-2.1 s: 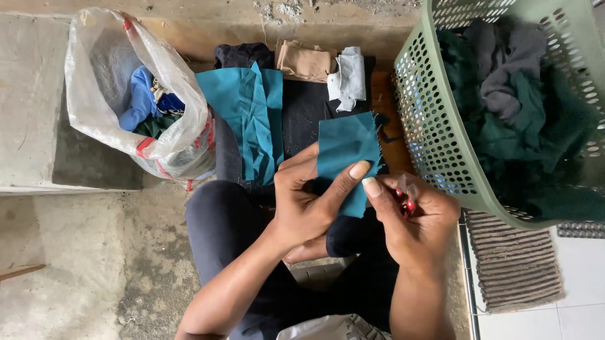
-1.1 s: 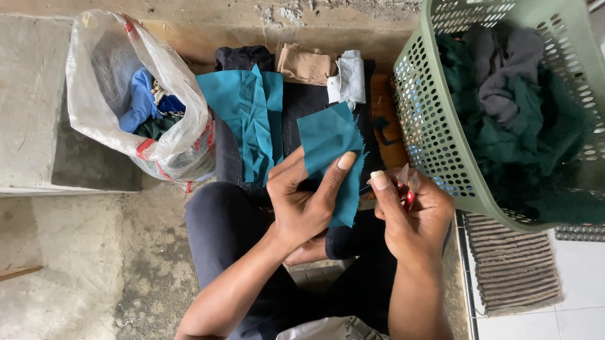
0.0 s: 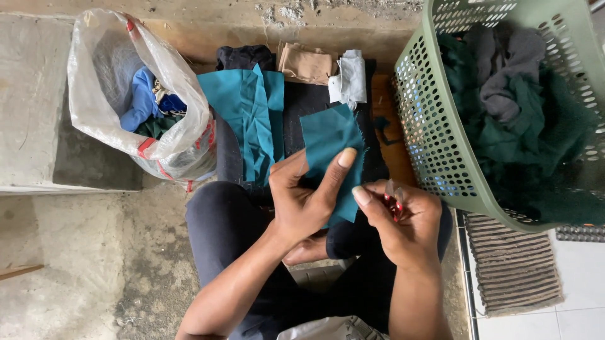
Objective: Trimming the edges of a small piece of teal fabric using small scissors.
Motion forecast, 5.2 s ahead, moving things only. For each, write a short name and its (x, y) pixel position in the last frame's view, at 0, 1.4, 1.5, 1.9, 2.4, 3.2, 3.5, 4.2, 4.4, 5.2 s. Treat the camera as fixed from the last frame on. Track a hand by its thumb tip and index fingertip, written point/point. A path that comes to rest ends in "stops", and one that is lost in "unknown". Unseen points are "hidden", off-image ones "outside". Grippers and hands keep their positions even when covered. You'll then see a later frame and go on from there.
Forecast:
small teal fabric piece: (335, 157) (344, 163) (345, 163) (346, 163) (349, 161) stops
small red-handled thread snips: (394, 202) (383, 189) (383, 189) (391, 202) (395, 202) (382, 185) (392, 200) (392, 201) (386, 184) (385, 183)
left hand: (349, 154)/(344, 178) (363, 186)/(353, 171) (364, 185)/(356, 170) (366, 186)/(359, 163) (369, 186)/(361, 161) (366, 182)/(356, 163) stops
right hand: (357, 195)/(359, 202) (384, 195)/(373, 183) (386, 195)/(374, 183) (385, 194)/(374, 181) (387, 193)/(381, 181) (384, 191)/(380, 181) (386, 190)/(377, 183) (385, 190)/(376, 179) (386, 189)/(379, 183) (387, 190)/(376, 177)

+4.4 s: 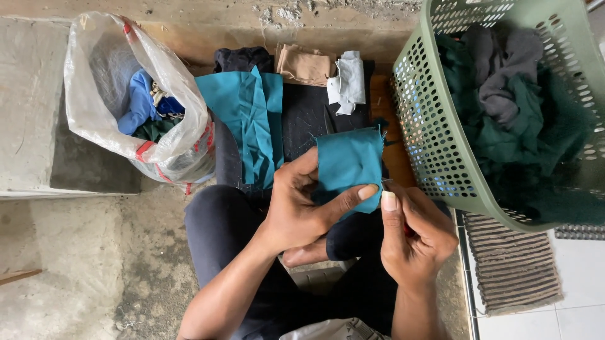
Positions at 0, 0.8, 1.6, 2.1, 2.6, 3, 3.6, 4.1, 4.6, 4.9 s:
small teal fabric piece: (350, 165) (348, 164) (349, 164) (341, 162) (340, 161) (336, 161) (355, 160) (338, 191) (349, 170) (351, 162)
small red-handled thread snips: (388, 190) (387, 189) (385, 187) (395, 203) (399, 210) (406, 221) (420, 208) (417, 206) (424, 195) (422, 203)
left hand: (370, 191)/(359, 172) (369, 192)/(357, 171) (371, 189)/(358, 174) (366, 179)/(355, 173) (362, 179)/(359, 163) (361, 184)/(351, 176) (374, 199)/(369, 186) (357, 180)/(355, 144) (361, 173)/(309, 105) (368, 190)/(358, 154)
right hand: (388, 194)/(380, 188) (389, 196)/(378, 183) (389, 192)/(380, 187) (367, 204)/(379, 184) (371, 192)/(380, 192) (371, 207)/(383, 208) (374, 192)/(382, 189) (368, 200)/(375, 195) (377, 184)/(382, 185) (382, 188)/(384, 188)

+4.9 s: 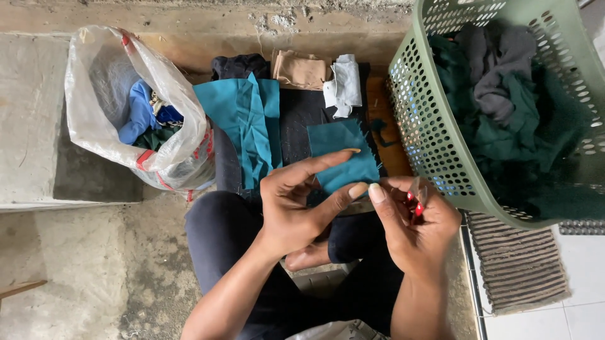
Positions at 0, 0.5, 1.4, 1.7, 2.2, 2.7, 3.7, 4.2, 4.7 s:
small red-handled thread snips: (416, 203) (379, 198) stops
left hand: (361, 192)/(349, 156) (357, 201)/(338, 156) stops
right hand: (376, 190)/(378, 189) (388, 210)/(367, 188) (380, 203)/(372, 189) stops

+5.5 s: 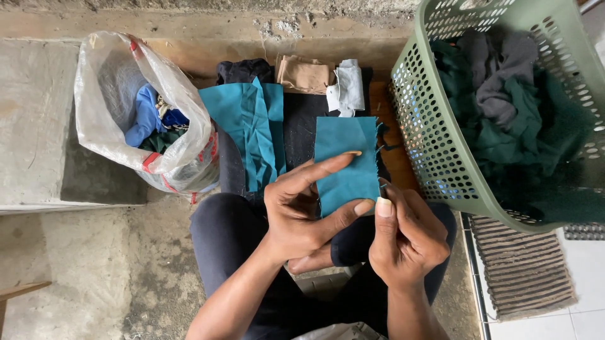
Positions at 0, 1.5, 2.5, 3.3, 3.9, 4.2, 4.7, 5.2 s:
small red-handled thread snips: (383, 193) (384, 194) (384, 194) (381, 193) (395, 195) (405, 209) (429, 203) (418, 208)
right hand: (384, 201)/(383, 188) (385, 202)/(384, 185) (388, 204)/(382, 182) (383, 203)/(380, 184) (397, 205)/(386, 182) (393, 212)/(382, 226) (399, 184)/(408, 216) (381, 191)/(408, 229)

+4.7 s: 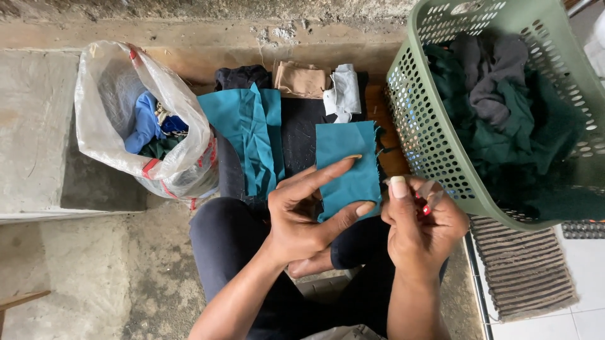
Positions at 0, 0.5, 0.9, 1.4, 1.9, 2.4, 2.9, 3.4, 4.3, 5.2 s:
small teal fabric piece: (348, 173) (349, 173) (346, 170) (337, 165) (336, 166) (336, 164) (336, 164) (338, 165) (329, 160) (334, 169)
small red-handled thread snips: (423, 201) (413, 206) (403, 202) (388, 190) (374, 198) (374, 197) (374, 195) (389, 201) (426, 196) (396, 204)
left hand: (366, 208)/(349, 161) (366, 204)/(350, 158) (363, 201)/(347, 157) (354, 202)/(334, 150) (354, 203)/(334, 150) (353, 204)/(332, 148) (354, 201)/(331, 147) (356, 201)/(335, 150) (353, 200)/(315, 131) (355, 196)/(325, 121)
right hand: (394, 184)/(404, 214) (377, 190)/(404, 227) (371, 193)/(382, 210) (400, 197)/(374, 190) (379, 207)/(367, 192) (377, 204)/(369, 186) (377, 201)/(370, 186) (396, 210)/(373, 194) (400, 183)/(408, 210) (363, 192)/(366, 188)

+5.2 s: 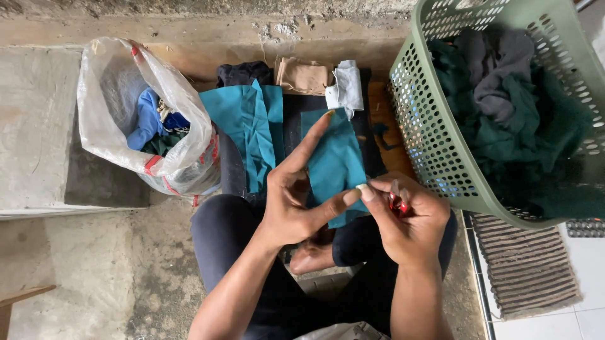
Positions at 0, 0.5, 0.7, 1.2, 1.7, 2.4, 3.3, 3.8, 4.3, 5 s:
small teal fabric piece: (336, 166) (341, 178) (342, 184) (347, 191) (341, 187) (344, 190) (341, 191) (338, 190) (345, 177) (340, 176)
small red-handled thread snips: (398, 201) (399, 200) (404, 200) (414, 196) (390, 191) (383, 197) (376, 194) (374, 193) (397, 200) (403, 197)
left hand: (357, 194)/(327, 118) (359, 193)/(353, 148) (358, 201)/(351, 152) (365, 202)/(360, 150) (360, 198)/(355, 156) (363, 199)/(359, 161) (361, 198)/(354, 159) (362, 196)/(353, 156) (361, 193)/(356, 156) (357, 194)/(343, 146)
right hand: (365, 189)/(368, 185) (358, 183)/(369, 185) (368, 183)/(385, 209) (382, 176)/(390, 204) (404, 193)/(386, 186) (387, 205)/(381, 192) (381, 200)/(379, 191) (378, 198)/(377, 188) (375, 203)/(372, 184) (372, 184)/(373, 188)

